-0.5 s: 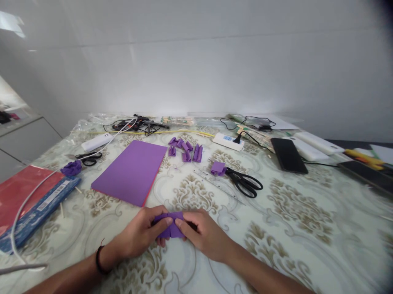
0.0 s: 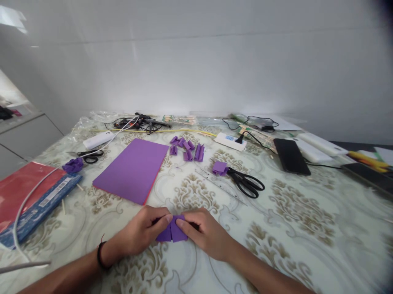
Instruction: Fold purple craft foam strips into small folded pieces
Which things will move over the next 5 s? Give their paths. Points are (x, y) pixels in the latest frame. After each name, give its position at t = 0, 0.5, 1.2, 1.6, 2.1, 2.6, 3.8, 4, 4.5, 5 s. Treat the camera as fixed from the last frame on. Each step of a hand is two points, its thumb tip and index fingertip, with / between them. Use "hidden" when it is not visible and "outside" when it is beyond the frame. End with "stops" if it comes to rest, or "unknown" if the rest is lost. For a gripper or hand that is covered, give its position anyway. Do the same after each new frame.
small purple foam strip: (171, 229) (171, 232) (172, 232) (171, 218) (173, 217) (172, 217) (169, 210) (168, 213) (173, 203) (171, 204)
left hand: (173, 216)/(159, 231) (174, 219)/(171, 231) (173, 216)/(169, 228) (171, 209)/(166, 221) (172, 211)/(170, 221) (167, 211)/(170, 207) (170, 209)/(170, 207) (173, 217)/(171, 210) (173, 218)/(171, 208) (173, 220)/(176, 216)
right hand: (176, 219)/(196, 235) (176, 220)/(196, 234) (177, 220)/(191, 233) (177, 219)/(188, 233) (176, 220)/(185, 234) (181, 222)/(178, 218) (175, 225)/(175, 222) (175, 224)/(175, 222) (178, 212)/(182, 218) (178, 217)/(178, 220)

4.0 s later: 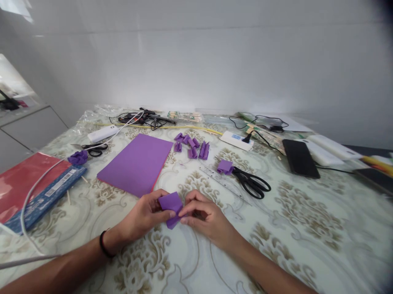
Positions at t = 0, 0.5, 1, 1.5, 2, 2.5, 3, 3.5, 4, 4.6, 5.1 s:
small purple foam strip: (172, 208) (177, 199) (175, 200) (176, 202) (176, 201) (177, 204) (178, 207) (177, 208) (177, 207) (181, 200) (177, 200)
left hand: (177, 213)/(175, 206) (177, 214)/(176, 204) (177, 216)/(180, 212) (179, 217)/(178, 216) (173, 206)/(170, 215) (176, 208)/(171, 215) (176, 210)/(166, 218) (175, 209)/(165, 217) (175, 209)/(162, 205) (173, 206)/(171, 205) (173, 208)/(169, 212)
right hand: (179, 220)/(178, 218) (182, 208)/(186, 214) (182, 213)/(182, 216) (182, 212)/(182, 216) (182, 209)/(181, 211) (182, 209)/(184, 216) (181, 210)/(192, 219) (180, 210)/(192, 218) (180, 209)/(191, 209) (186, 202)/(187, 197) (183, 208)/(186, 208)

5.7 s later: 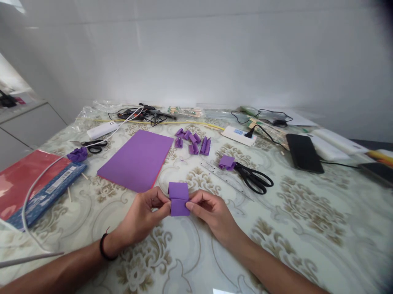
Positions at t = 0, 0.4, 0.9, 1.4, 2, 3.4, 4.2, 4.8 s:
left hand: (172, 204)/(167, 210) (171, 200)/(167, 198) (176, 202)/(175, 214) (175, 203)/(168, 215) (173, 203)/(161, 216) (169, 196)/(179, 205) (172, 208)/(181, 204) (173, 207)/(179, 205)
right hand: (186, 203)/(193, 209) (185, 204)/(195, 210) (183, 207)/(190, 212) (183, 207)/(191, 213) (183, 205)/(190, 203) (186, 201)/(187, 201) (187, 205)/(187, 202) (186, 203)/(187, 205)

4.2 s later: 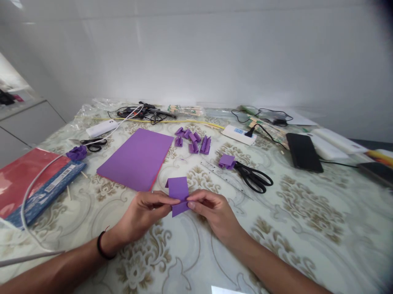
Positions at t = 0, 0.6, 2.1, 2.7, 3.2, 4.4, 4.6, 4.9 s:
small purple foam strip: (178, 196) (178, 197) (178, 200) (178, 200) (179, 198) (174, 209) (175, 211) (177, 216)
left hand: (172, 207)/(181, 203) (173, 205)/(179, 204) (173, 199)/(165, 197) (174, 201)/(165, 198) (172, 200)/(163, 201) (173, 202)/(171, 200) (174, 206)/(166, 214) (178, 220)/(171, 222)
right hand: (187, 203)/(186, 201) (186, 202)/(187, 203) (183, 203)/(193, 210) (183, 202)/(193, 210) (184, 201)/(190, 213) (180, 211)/(188, 223) (182, 212)/(190, 222) (183, 214)/(187, 220)

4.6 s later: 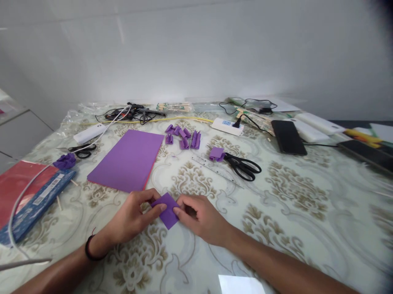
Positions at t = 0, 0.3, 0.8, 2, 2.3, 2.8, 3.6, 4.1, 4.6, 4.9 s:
small purple foam strip: (167, 210) (170, 214) (171, 212) (167, 216) (168, 222) (168, 219) (167, 216) (168, 213) (172, 227) (170, 229)
left hand: (166, 205)/(159, 213) (171, 218)/(165, 221) (170, 213)/(161, 222) (169, 219)/(165, 229) (172, 218)/(166, 233) (172, 215)/(170, 223) (168, 207)/(162, 221) (168, 205)/(160, 218) (174, 218)/(160, 229) (173, 216)/(157, 231)
right hand: (174, 209)/(183, 218) (175, 212)/(180, 217) (172, 208)/(183, 216) (171, 219)/(188, 225) (170, 223)/(188, 228) (170, 221)/(184, 228) (170, 219)/(181, 227) (171, 219)/(185, 227) (175, 226)/(193, 226) (172, 224)/(191, 228)

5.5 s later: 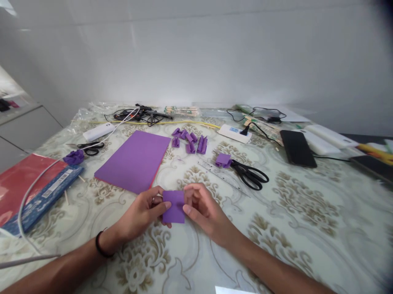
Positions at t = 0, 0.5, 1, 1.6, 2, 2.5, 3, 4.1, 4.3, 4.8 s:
small purple foam strip: (174, 207) (172, 204) (173, 210) (177, 204) (176, 205) (176, 205) (174, 207) (176, 215) (176, 216) (173, 211)
left hand: (172, 202)/(167, 207) (172, 201)/(167, 206) (170, 206)/(162, 201) (176, 211)/(172, 215) (173, 206)/(169, 215) (173, 206)/(164, 210) (174, 206)/(173, 203) (180, 216)/(179, 221) (180, 217)/(178, 222) (180, 211)/(180, 215)
right hand: (183, 206)/(183, 194) (179, 218)/(176, 216) (179, 211)/(179, 216) (181, 205)/(189, 212) (179, 209)/(188, 214) (181, 204)/(186, 202) (178, 207)/(187, 215) (178, 210)/(181, 203) (178, 210)/(180, 203) (180, 203)/(183, 205)

